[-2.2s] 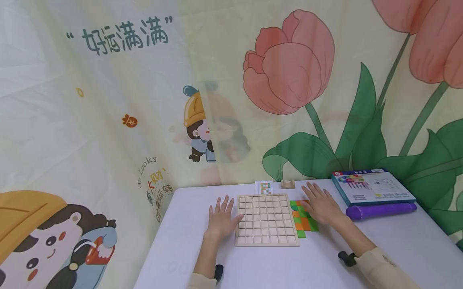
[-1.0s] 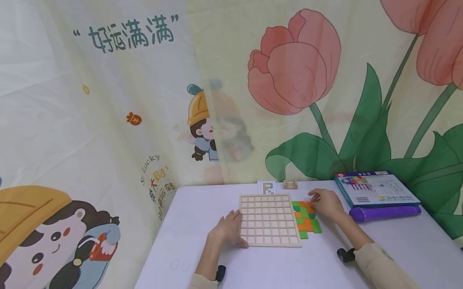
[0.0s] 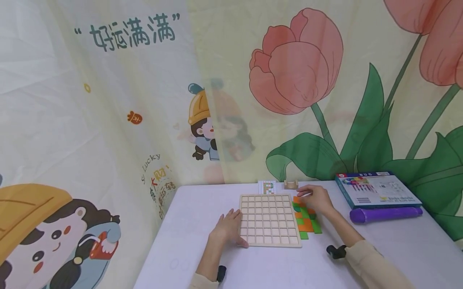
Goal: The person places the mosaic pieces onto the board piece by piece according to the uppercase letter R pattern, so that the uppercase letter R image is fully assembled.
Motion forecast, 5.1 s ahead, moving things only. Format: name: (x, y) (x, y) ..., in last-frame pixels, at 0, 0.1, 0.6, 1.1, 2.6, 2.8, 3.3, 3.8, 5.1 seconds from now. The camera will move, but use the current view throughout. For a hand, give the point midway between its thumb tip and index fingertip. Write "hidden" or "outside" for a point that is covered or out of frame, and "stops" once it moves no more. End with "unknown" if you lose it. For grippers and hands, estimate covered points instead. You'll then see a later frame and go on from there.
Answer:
orange square tile: (297, 200) (295, 199) (285, 198) (275, 198) (258, 205) stops
right hand: (298, 195) (297, 195) (286, 193) (275, 193) (258, 201) (259, 199) (270, 190) (285, 191) (297, 202)

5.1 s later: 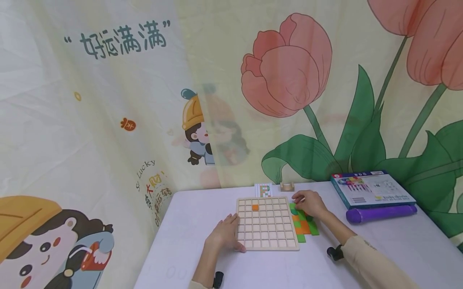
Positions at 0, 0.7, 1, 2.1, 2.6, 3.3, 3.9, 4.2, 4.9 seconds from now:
light green square tile: (293, 206) (290, 204) (285, 202) (265, 206) stops
right hand: (293, 204) (291, 199) (286, 198) (265, 201) (263, 203) (264, 203) (278, 200) (287, 199) (299, 204)

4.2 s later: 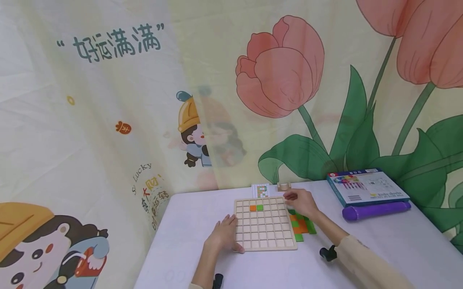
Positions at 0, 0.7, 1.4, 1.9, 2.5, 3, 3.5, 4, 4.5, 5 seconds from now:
orange square tile: hidden (296, 206) (293, 203) (283, 202) (273, 206) (267, 207) stops
right hand: (284, 199) (296, 203) (293, 200) (283, 199) (273, 202) (266, 203) (267, 205) (278, 202) (287, 210) (287, 210)

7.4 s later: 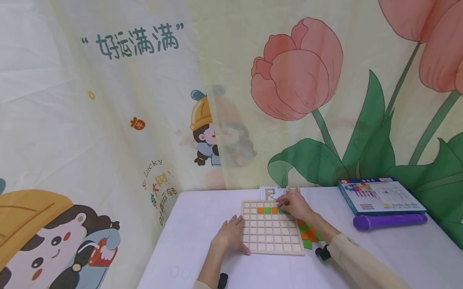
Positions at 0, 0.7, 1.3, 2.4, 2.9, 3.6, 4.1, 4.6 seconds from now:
light green square tile: hidden hidden hidden (307, 217) (307, 217) (299, 216) (286, 217) (283, 217)
right hand: (278, 205) (280, 207) (292, 206) (305, 216) (305, 213) (297, 210) (285, 210) (282, 213)

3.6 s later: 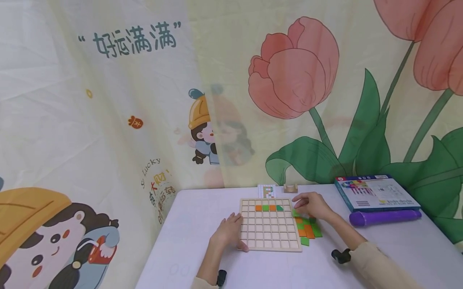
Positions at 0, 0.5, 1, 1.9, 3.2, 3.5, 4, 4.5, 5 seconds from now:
light green square tile: (296, 214) (283, 215) stops
dark green quarter-circle tile: (313, 221) (313, 221) (313, 221) (313, 221) (312, 221) (313, 220) (305, 218) (291, 217) (283, 220)
right hand: (294, 207) (282, 208) (280, 210) (294, 204) (311, 220) (312, 219) (304, 213) (291, 212) (282, 213)

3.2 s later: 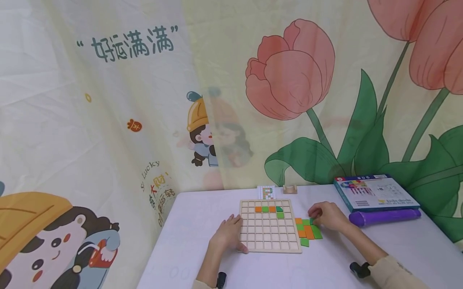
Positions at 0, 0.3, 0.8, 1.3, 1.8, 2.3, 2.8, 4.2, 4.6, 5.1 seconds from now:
dark green quarter-circle tile: (312, 222) (313, 221) (304, 219) (291, 218) (283, 221) stops
right hand: (311, 220) (311, 219) (304, 214) (290, 213) (282, 214) (280, 217) (280, 217) (304, 210) (312, 213) (311, 214)

